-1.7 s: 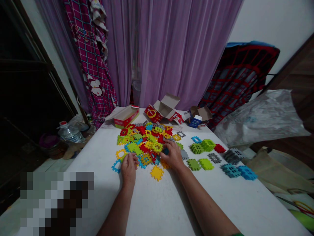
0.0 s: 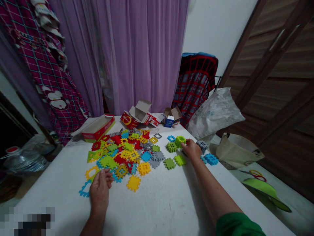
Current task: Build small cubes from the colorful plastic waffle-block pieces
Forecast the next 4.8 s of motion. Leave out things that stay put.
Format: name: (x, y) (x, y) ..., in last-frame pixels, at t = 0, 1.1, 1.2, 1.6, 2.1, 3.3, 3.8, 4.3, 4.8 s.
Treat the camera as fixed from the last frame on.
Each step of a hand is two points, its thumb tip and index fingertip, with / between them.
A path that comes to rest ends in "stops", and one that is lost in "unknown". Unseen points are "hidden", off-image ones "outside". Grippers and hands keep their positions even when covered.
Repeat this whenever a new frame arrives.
left hand: (104, 168)/(109, 171) (95, 171)/(103, 173) (90, 172)/(99, 173) (75, 176)/(88, 173) (71, 180)/(83, 175) (95, 172)/(102, 171) stops
right hand: (181, 143)/(186, 142) (148, 153)/(147, 154) (139, 154)/(138, 155) (112, 155)/(111, 154) (96, 161)/(93, 152) (159, 157)/(156, 154) (145, 161)/(152, 155) (148, 158)/(151, 150) (150, 159)/(153, 155)

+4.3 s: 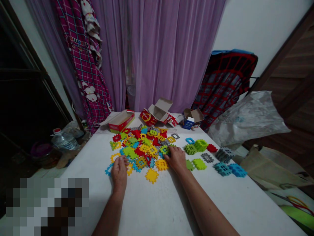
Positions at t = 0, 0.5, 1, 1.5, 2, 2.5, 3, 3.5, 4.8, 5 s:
grey square frame waffle piece: hidden (172, 155) (180, 154) (205, 153) (205, 156) (205, 156) (208, 158) stops
left hand: (122, 157)/(126, 158) (122, 157)/(125, 158) (122, 156)/(125, 157) (123, 156)/(125, 158) (123, 156)/(125, 158) (123, 156)/(125, 158) (124, 156)/(126, 158) (127, 159)/(130, 160) (129, 146)/(127, 143) (129, 144)/(129, 144)
right hand: (166, 155)/(168, 148) (168, 157)/(171, 153) (177, 154)/(180, 152) (204, 145)/(208, 145) (204, 146)/(208, 146) (204, 145)/(209, 146) (190, 158)/(188, 158) (172, 167)/(170, 167) (171, 169)/(168, 169) (171, 169)/(168, 169)

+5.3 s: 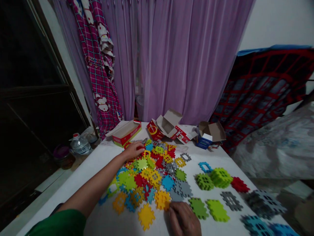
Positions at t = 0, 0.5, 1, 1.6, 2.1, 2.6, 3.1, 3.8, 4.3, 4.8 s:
lime green waffle piece: hidden hidden hidden (138, 163) (152, 180) (167, 199) (166, 203) (228, 199) (225, 177) (221, 173)
left hand: (144, 150)/(145, 149) (152, 145)/(150, 143) (144, 151)/(148, 151) (139, 169)/(139, 162) (152, 180)/(150, 174) (166, 199)/(164, 188) (164, 198)/(163, 190) (147, 183)/(147, 174) (136, 189)/(136, 178) (136, 189)/(136, 178)
right hand: (172, 210)/(169, 209) (172, 209)/(168, 209) (172, 208)/(168, 208) (172, 208)/(169, 205) (174, 207)/(171, 200) (175, 209)/(172, 196) (174, 215)/(171, 197) (222, 194)/(225, 190) (228, 179)/(234, 178) (225, 179)/(231, 179)

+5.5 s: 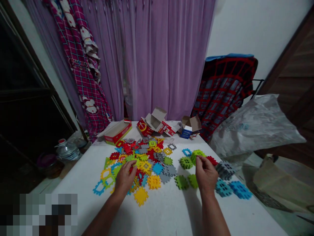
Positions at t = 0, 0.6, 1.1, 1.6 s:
lime green waffle piece: (153, 144) (153, 143) (152, 143) (154, 170)
left hand: (134, 166)/(136, 162) (153, 145)/(151, 141) (150, 143)/(151, 142) (146, 173)/(151, 172)
right hand: (197, 158)/(196, 157) (199, 160)/(198, 159) (191, 159)/(189, 158) (164, 169)/(162, 167)

